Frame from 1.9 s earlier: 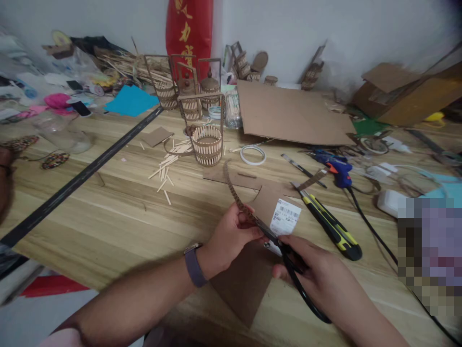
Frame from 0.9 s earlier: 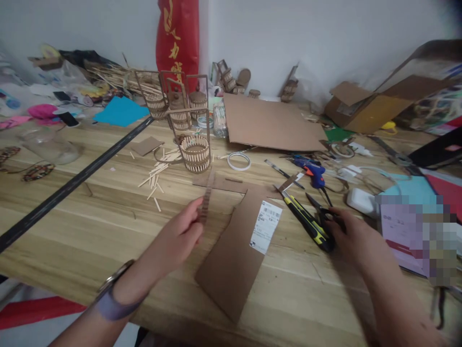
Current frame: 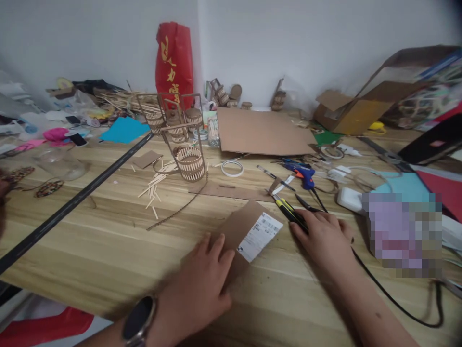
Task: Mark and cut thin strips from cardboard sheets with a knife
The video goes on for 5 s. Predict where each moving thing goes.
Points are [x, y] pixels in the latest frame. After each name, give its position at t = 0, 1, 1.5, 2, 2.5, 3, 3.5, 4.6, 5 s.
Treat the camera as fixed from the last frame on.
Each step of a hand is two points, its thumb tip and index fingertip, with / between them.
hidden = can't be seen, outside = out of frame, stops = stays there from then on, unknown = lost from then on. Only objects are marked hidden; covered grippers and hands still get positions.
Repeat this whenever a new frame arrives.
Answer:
cardboard piece with shipping label: [235, 246] [241, 271] [241, 271] [241, 271] [235, 258] [240, 233] [246, 231] [206, 249] [206, 249]
wide cardboard strip: [231, 192] [247, 194] [256, 181] [323, 116] [179, 204] [237, 220] [245, 192] [253, 175] [250, 177]
left hand: [222, 289]/[232, 255] [231, 198]/[235, 193] [231, 187]/[228, 190] [252, 147]/[264, 138] [166, 208]/[172, 209] [209, 239]/[200, 232] [226, 218]/[223, 213] [237, 320]/[231, 292] [189, 289]/[199, 235]
right hand: [295, 221]/[293, 215] [300, 216]/[300, 211] [306, 215]/[305, 213] [279, 231]/[274, 221] [256, 293]/[234, 261] [267, 244]/[267, 222] [284, 222]/[283, 226] [286, 215]/[284, 221] [286, 216]/[284, 222]

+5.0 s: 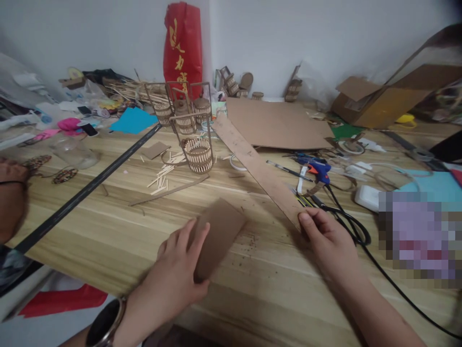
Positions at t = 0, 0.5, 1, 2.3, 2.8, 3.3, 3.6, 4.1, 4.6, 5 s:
cardboard piece with shipping label: [213, 241] [258, 226] [256, 228] [244, 209] stops
wide cardboard strip: [260, 171] [255, 187] [253, 209] [246, 221] stops
left hand: [196, 278]/[206, 227] [235, 243]/[256, 233] [242, 239]/[250, 219] [197, 227]/[209, 210] [206, 224]/[216, 215] stops
right hand: [298, 213]/[294, 219] [299, 213]/[298, 214] [294, 217]/[292, 222] [293, 232]/[282, 220] [295, 230]/[284, 220] stops

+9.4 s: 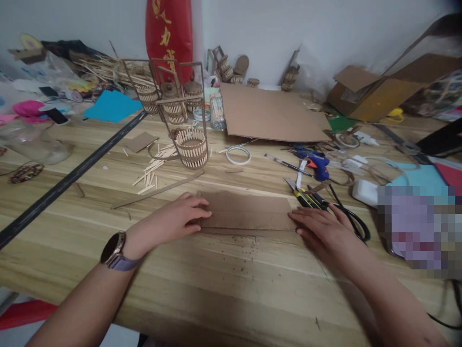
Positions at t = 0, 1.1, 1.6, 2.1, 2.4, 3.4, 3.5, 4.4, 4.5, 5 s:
black pen: [286, 165] [286, 165] [286, 165] [286, 164] [313, 147] [287, 241] [287, 241] [340, 230] [322, 229] [292, 248]
left hand: [196, 224]/[212, 219] [239, 220]/[264, 224] [240, 221]/[266, 225] [241, 223]/[267, 226] [241, 222]/[268, 225] [236, 231]/[262, 215] [237, 231]/[261, 215] [236, 225]/[262, 220] stops
right hand: [299, 227]/[287, 218] [300, 225]/[286, 218] [323, 213]/[311, 211] [285, 167]/[287, 159] [302, 157]/[305, 157] [276, 228]/[273, 229] [275, 227]/[272, 228] [307, 217]/[299, 206] [296, 219]/[280, 214] [266, 230]/[266, 222]

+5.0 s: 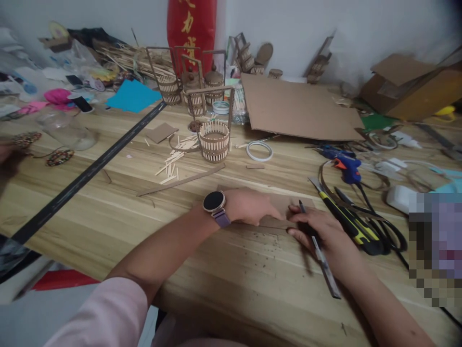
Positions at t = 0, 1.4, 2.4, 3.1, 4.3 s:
black pen: [318, 251] [345, 256] [361, 260] [347, 255] [340, 253]
left hand: [258, 222]/[284, 220] [246, 226]/[275, 210] [246, 226]/[275, 209] [246, 225]/[280, 214] [247, 226]/[279, 215]
right hand: [288, 229]/[287, 222] [310, 229]/[307, 231] [322, 232]/[316, 231] [315, 235]/[311, 231] [319, 228]/[310, 230]

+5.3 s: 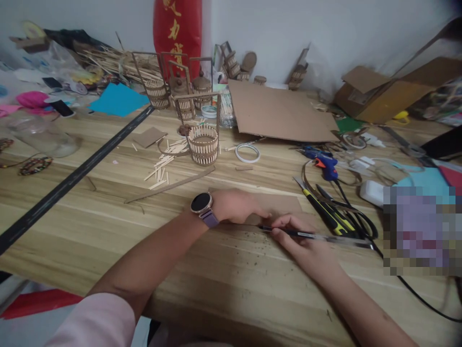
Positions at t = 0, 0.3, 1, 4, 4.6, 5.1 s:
black pen: [313, 236] [307, 234] [337, 235] [339, 253] [340, 254] [247, 237]
right hand: [271, 227]/[272, 232] [267, 227]/[268, 232] [294, 226]/[297, 234] [311, 226]/[302, 220] [296, 226]/[286, 218] [214, 230]/[212, 227]

